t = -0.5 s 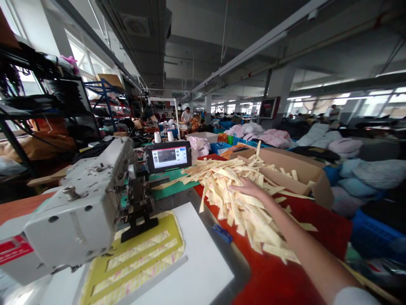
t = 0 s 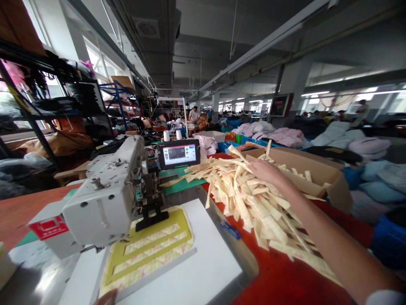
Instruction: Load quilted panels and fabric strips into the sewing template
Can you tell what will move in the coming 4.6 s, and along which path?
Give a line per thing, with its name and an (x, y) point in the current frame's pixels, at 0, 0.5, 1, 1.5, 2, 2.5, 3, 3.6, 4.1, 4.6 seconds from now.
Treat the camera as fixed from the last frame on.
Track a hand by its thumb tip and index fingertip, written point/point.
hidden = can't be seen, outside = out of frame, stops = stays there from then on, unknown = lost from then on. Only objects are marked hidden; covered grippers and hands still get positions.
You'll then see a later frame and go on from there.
yellow fabric strip: (244, 163) (210, 226) outside outside outside outside (152, 245) (157, 233) (158, 235) (164, 231)
right hand: (246, 165)/(247, 170) (198, 208)/(202, 218) outside (163, 278)/(165, 276) (166, 277)/(166, 285) (159, 280)/(162, 286) (136, 251)/(135, 260) (136, 254)/(120, 261) (133, 261)/(116, 258) (145, 250)/(131, 251)

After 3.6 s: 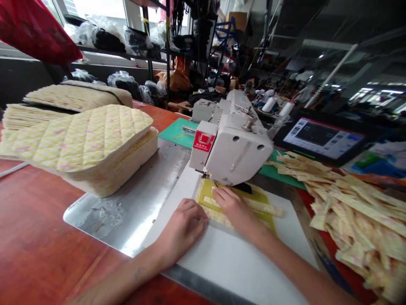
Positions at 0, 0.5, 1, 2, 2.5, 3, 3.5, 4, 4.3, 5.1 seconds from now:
yellow fabric strip: (247, 202) (253, 207) (254, 207) (250, 204) (246, 203) (238, 200) (211, 191) (214, 192) (213, 192) (211, 189)
left hand: (205, 219)/(208, 224) (214, 202)/(221, 195) (211, 204)/(219, 196) (208, 201)/(212, 201) (215, 207)/(219, 205) (214, 225)/(219, 225) (227, 212)/(230, 210) (240, 218)/(233, 218) (233, 217)/(231, 220) (231, 212)/(224, 209)
right hand: (221, 200)/(209, 195) (221, 205)/(210, 192) (231, 205)/(220, 196) (229, 208)/(221, 196) (259, 210)/(247, 206) (265, 212)/(255, 208) (234, 209)/(231, 210) (244, 218)/(233, 212) (232, 218)/(225, 205) (224, 214)/(223, 213)

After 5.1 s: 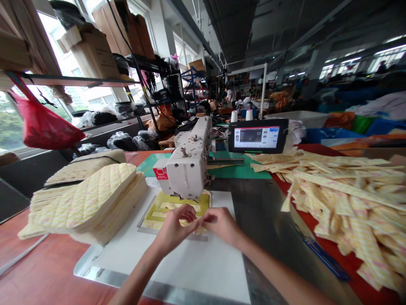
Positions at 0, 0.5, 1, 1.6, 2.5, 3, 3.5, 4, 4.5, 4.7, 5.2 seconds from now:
yellow fabric strip: (183, 207) (185, 208) (182, 208) (181, 208) (178, 201) (176, 200) (177, 200) (173, 201) (177, 201) stops
left hand: (200, 221)/(197, 221) (196, 224)/(199, 225) (197, 222)/(197, 223) (201, 231)/(204, 231) (197, 214)/(198, 215) (194, 211)/(200, 214) (187, 217)/(200, 211) (184, 217)/(199, 210) (187, 217)/(197, 211) (188, 212)/(197, 208) (181, 215)/(191, 210)
right hand: (196, 224)/(200, 225) (196, 230)/(197, 225) (200, 221)/(199, 222) (208, 223)/(207, 217) (214, 213)/(213, 215) (214, 213)/(213, 215) (205, 216)/(197, 210) (204, 217)/(196, 214) (212, 216)/(201, 214) (212, 213)/(202, 212) (206, 217)/(198, 218)

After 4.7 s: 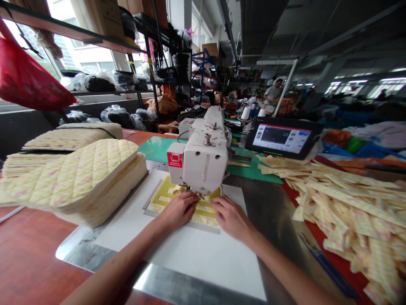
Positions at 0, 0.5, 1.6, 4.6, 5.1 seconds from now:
yellow fabric strip: (185, 190) (183, 192) (200, 201) hidden hidden
yellow quilted fabric panel: (77, 169) (77, 169) (77, 169) (77, 169) (152, 211)
left hand: (192, 205)/(202, 201) (184, 207)/(195, 203) (181, 235)/(191, 232) (106, 201)/(106, 205) unknown
right hand: (218, 210)/(207, 206) (212, 213)/(203, 213) (233, 217)/(226, 218) unknown

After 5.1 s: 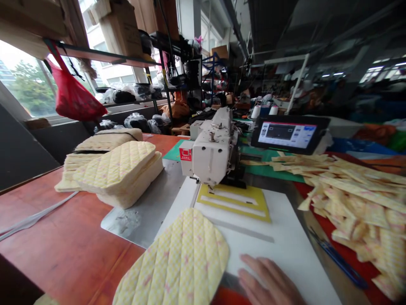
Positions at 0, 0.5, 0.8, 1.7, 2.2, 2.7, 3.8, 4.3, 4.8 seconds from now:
yellow quilted fabric panel: (174, 195) (242, 233) (236, 207) (231, 206) stops
yellow fabric strip: hidden hidden hidden hidden hidden hidden (244, 265) (242, 274) (246, 275)
right hand: (252, 278)/(238, 272) (298, 286)/(272, 267) (276, 239)/(260, 231) (273, 240)/(256, 230) (273, 233)/(264, 230) (329, 237)/(319, 235) (235, 236)/(233, 244) (239, 234)/(240, 239) (237, 230)/(234, 237)

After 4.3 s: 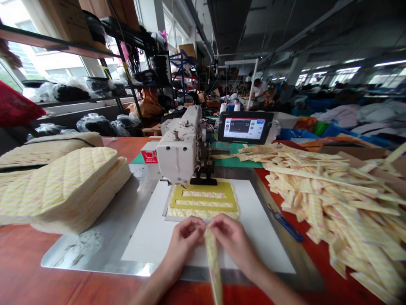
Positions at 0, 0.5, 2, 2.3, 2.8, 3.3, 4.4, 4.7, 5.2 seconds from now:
yellow fabric strip: (214, 264) (217, 264) (214, 196) (216, 196) (212, 191) (214, 195) (173, 196) (171, 192) (170, 192)
left hand: (207, 226)/(205, 229) (207, 227)/(201, 231) (181, 205)/(187, 198) (183, 205)/(187, 198) (178, 200)/(181, 200) (179, 207)/(183, 205) (192, 204)/(193, 204) (191, 208)/(189, 204) (190, 203)/(190, 205)
right hand: (210, 226)/(211, 231) (207, 224)/(206, 230) (193, 202)/(184, 194) (197, 206)/(190, 195) (194, 202)/(188, 191) (200, 201)/(191, 195) (195, 202)/(191, 205) (193, 207)/(188, 204) (190, 205)/(187, 202)

